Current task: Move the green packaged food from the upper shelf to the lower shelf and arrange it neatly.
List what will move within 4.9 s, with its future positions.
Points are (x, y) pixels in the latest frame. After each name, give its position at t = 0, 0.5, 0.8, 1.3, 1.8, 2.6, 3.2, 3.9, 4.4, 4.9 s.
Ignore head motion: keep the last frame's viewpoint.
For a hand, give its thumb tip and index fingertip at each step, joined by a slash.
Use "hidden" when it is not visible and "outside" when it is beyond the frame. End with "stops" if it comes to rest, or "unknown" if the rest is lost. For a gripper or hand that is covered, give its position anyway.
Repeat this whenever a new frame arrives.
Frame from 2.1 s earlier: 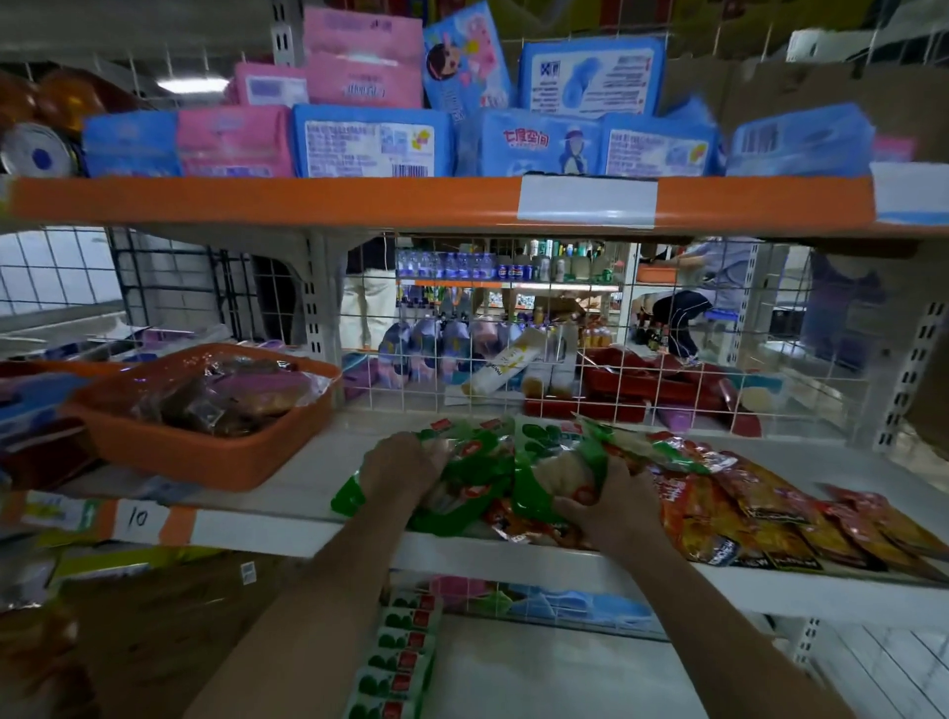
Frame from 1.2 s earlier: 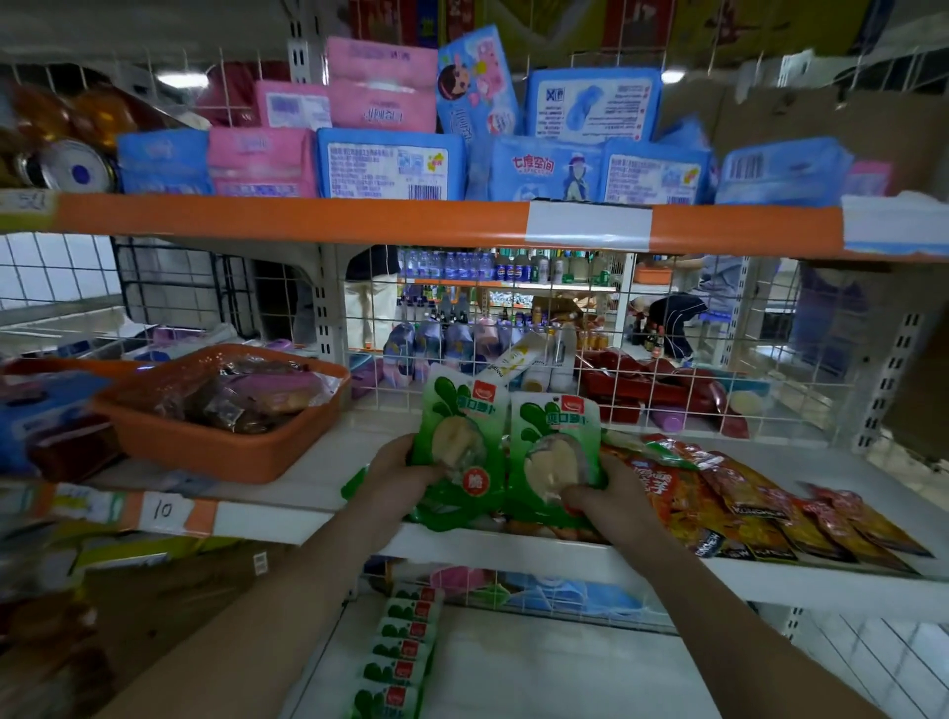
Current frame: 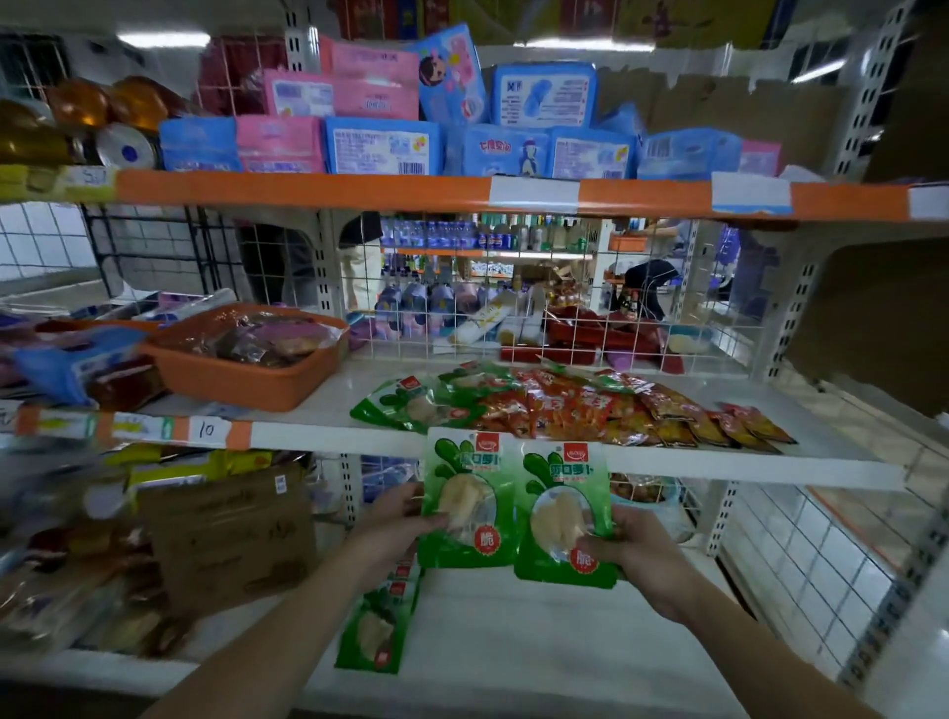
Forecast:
green radish snack pouch: (469, 500) (456, 557) (450, 543) (445, 532) (453, 555) (454, 549) (454, 540) (452, 517) stops
green radish snack pouch: (565, 513) (539, 564) (518, 555) (496, 526) (502, 552) (511, 556) (500, 549) (454, 564) stops
left hand: (456, 527)/(451, 495) (443, 585)/(445, 555) (438, 567)/(439, 543) (438, 547)/(435, 506) (437, 571)/(448, 549) (440, 577)/(466, 545) (440, 575)/(465, 540) (425, 553)/(436, 529) (431, 561)/(437, 536) (430, 556)/(439, 539)
right hand: (577, 553)/(567, 522) (548, 606)/(542, 577) (529, 589)/(521, 569) (502, 551)/(497, 537) (508, 570)/(507, 556) (515, 571)/(516, 557) (503, 564)/(504, 553) (454, 574)/(465, 568) (456, 578)/(470, 571) (461, 570)/(476, 570)

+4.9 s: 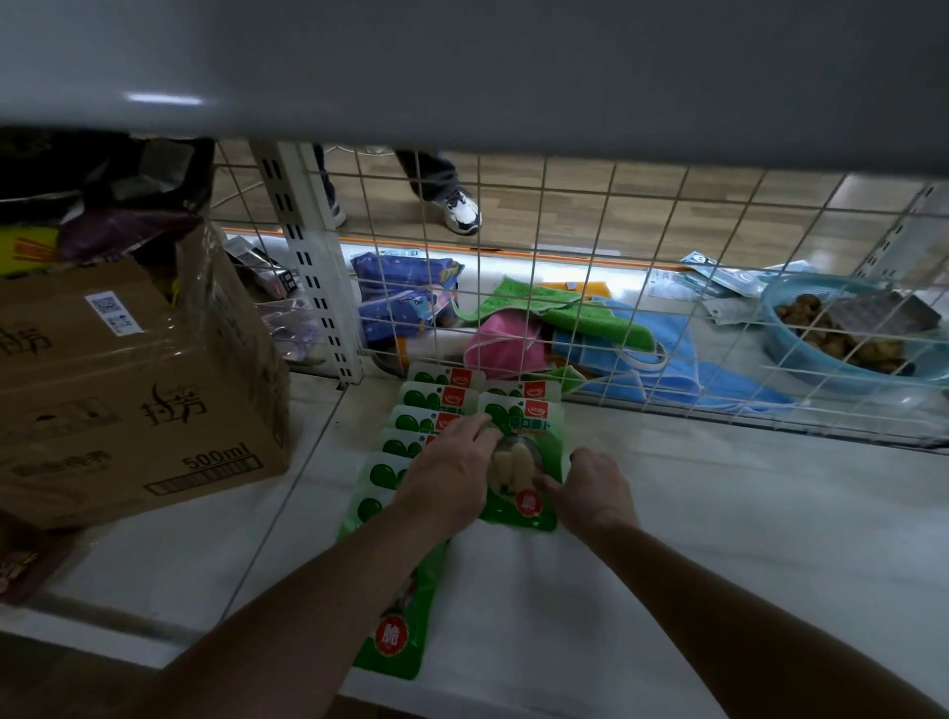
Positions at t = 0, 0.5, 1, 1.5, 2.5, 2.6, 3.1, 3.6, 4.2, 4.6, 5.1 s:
left hand: (478, 453)/(495, 420) (557, 470)/(544, 414) (735, 553)/(662, 414) unknown
right hand: (535, 474)/(562, 474) (620, 477)/(646, 428) (842, 589)/(841, 449) unknown

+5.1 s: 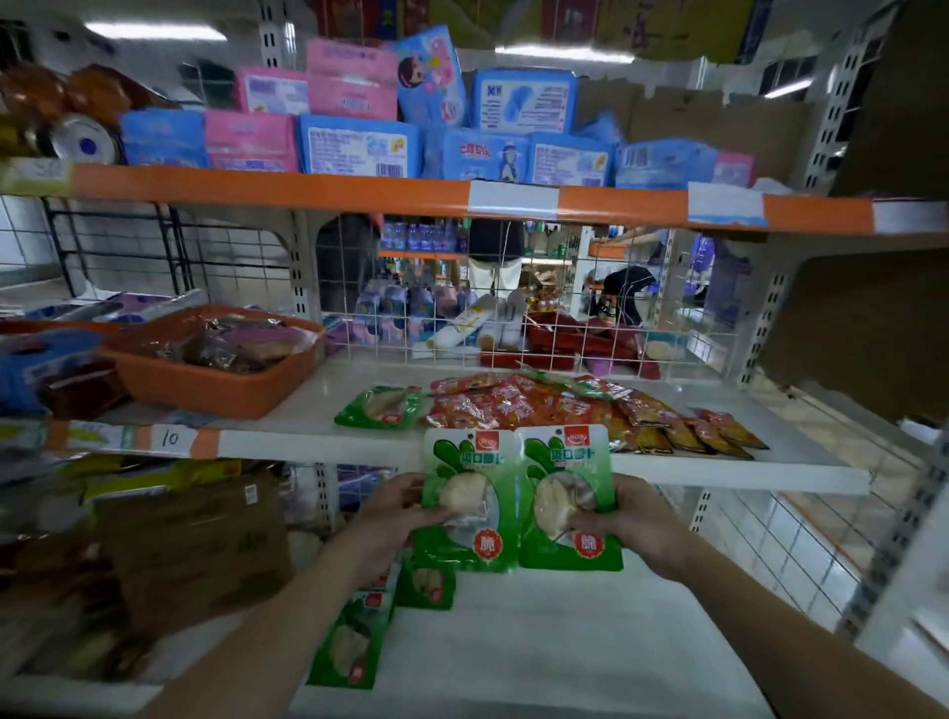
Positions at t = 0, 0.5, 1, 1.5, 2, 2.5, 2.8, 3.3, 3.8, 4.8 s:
green radish snack pouch: (469, 500) (458, 566) (428, 558) (426, 572) (428, 567) (430, 564) (425, 545) stops
green radish snack pouch: (568, 498) (545, 569) (494, 559) (478, 575) (486, 582) (480, 583) (447, 587) (423, 601) stops
left hand: (457, 517)/(453, 487) (454, 588)/(445, 549) (428, 583)/(425, 538) (429, 596)/(424, 563) (422, 586)/(422, 550) (424, 586)/(420, 551) (415, 577)/(408, 547) (402, 568)/(398, 551) (406, 572)/(402, 552) (460, 552)/(448, 515)
right hand: (572, 529)/(563, 491) (551, 598)/(541, 566) (501, 579)/(496, 559) (482, 593)/(484, 581) (490, 603)/(492, 587) (484, 602)/(486, 587) (449, 604)/(452, 591) (425, 618)/(445, 605) (422, 618)/(444, 606) (487, 562)/(498, 527)

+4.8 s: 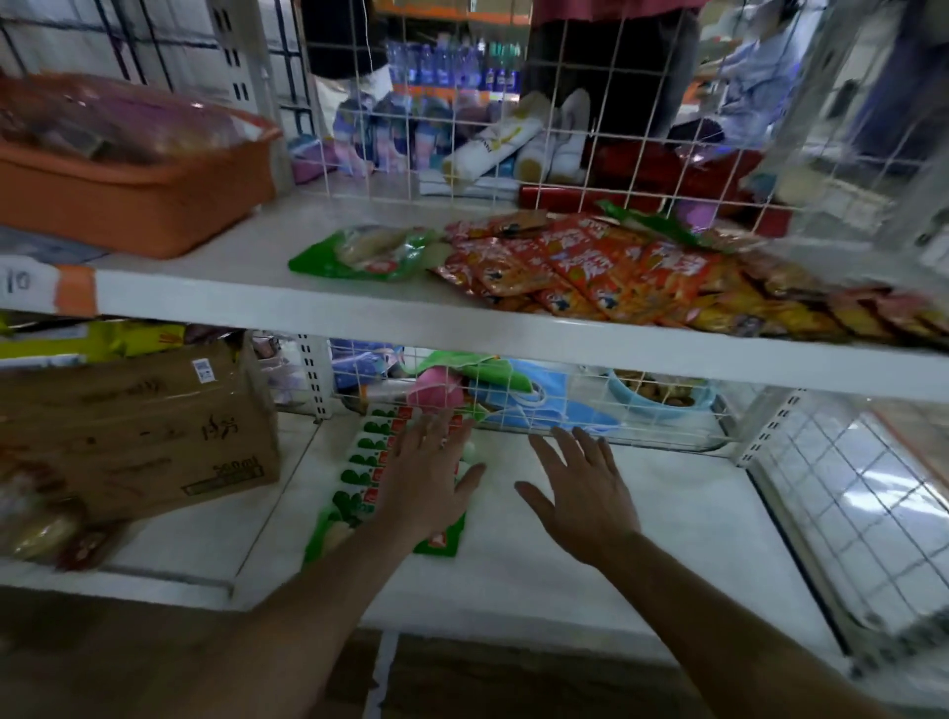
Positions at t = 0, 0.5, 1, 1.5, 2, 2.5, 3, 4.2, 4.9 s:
green radish snack pouch: (368, 252) (368, 252) (368, 252) (386, 245) (447, 173) (558, 205) (569, 189) (546, 402) (431, 523)
green radish snack pouch: (660, 227) (660, 227) (660, 227) (660, 227) (645, 227) (634, 231) (652, 212) (695, 400) (556, 510)
left hand: (482, 459)/(467, 410) (522, 464)/(493, 420) (457, 262)/(438, 267) (405, 240)/(335, 236) (453, 194)/(421, 170) (529, 234)/(536, 210) (540, 240)/(536, 200) (477, 425)/(471, 350) (424, 526)/(427, 469)
right hand: (519, 477)/(535, 430) (547, 469)/(568, 433) (596, 309)/(594, 326) (693, 189)/(703, 192) (643, 241)/(640, 220) (630, 240)/(657, 233) (647, 236)/(662, 210) (713, 455)/(692, 380) (567, 546)/(568, 501)

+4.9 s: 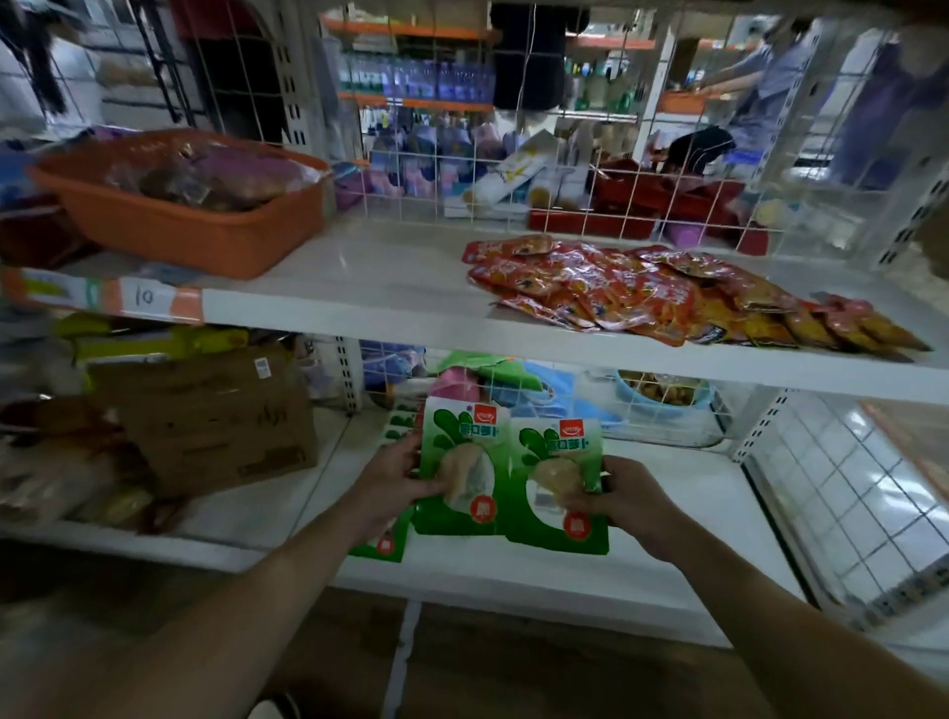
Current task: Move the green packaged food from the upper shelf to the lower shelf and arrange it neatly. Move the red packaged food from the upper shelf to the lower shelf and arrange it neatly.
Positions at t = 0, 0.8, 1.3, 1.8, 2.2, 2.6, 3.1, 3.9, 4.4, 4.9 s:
green radish snack pouch: (463, 468) (452, 495) (450, 500) (449, 471) stops
green radish snack pouch: (556, 483) (517, 485) (510, 497) (466, 509) (441, 514) (441, 513) (442, 515) (455, 519) stops
left hand: (450, 492)/(452, 448) (450, 505)/(447, 465) (438, 509)/(442, 471) (429, 502)/(430, 462) (412, 490)/(412, 463) (414, 497)/(415, 469) (423, 496)/(424, 470) (532, 452)/(524, 414) (582, 423)/(566, 402) (631, 293)/(588, 302)
right hand: (565, 511)/(567, 477) (523, 501)/(531, 488) (518, 514)/(525, 502) (476, 528)/(483, 510) (450, 530)/(459, 521) (451, 530)/(467, 515) (453, 530)/(469, 521) (563, 463)/(583, 423) (614, 430)/(633, 419) (678, 306)/(689, 306)

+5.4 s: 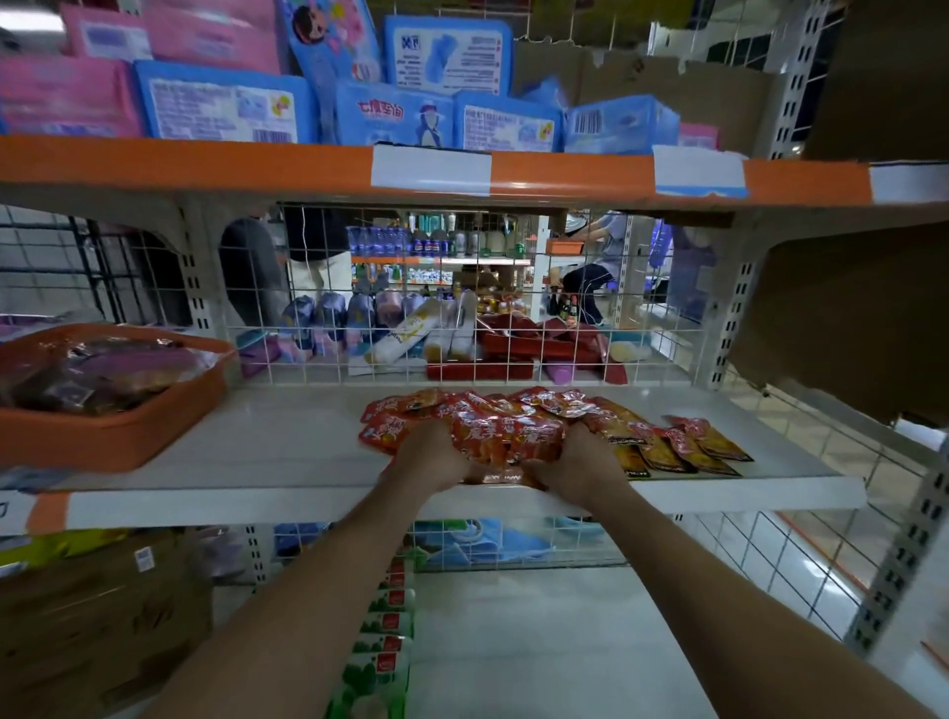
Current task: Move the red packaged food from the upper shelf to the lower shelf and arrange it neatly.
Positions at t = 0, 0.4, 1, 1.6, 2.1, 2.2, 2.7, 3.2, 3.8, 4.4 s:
red konjac snack packet: (474, 440) (474, 436) (464, 450) (478, 603) (444, 640) (440, 636) (437, 618) (450, 615) (453, 597) (453, 594)
red konjac snack packet: (537, 442) (536, 438) (532, 459) (540, 606) (489, 634) (482, 632) (471, 613) (486, 627) (510, 632) (506, 630)
left hand: (493, 472)/(468, 446) (466, 446)/(464, 429) (456, 479)/(455, 443) (458, 635)/(460, 594) (435, 662)/(429, 631) (431, 654)/(422, 622) (429, 629)/(422, 579) (441, 625)/(452, 596) (458, 606)/(449, 582) (460, 601)/(449, 574)
right hand: (521, 461)/(556, 444) (534, 465)/(537, 457) (536, 500)/(532, 460) (548, 641)/(536, 603) (498, 661)/(493, 628) (489, 656)/(485, 627) (479, 631)/(479, 609) (488, 642)/(496, 621) (512, 648)/(520, 626) (507, 645)/(514, 625)

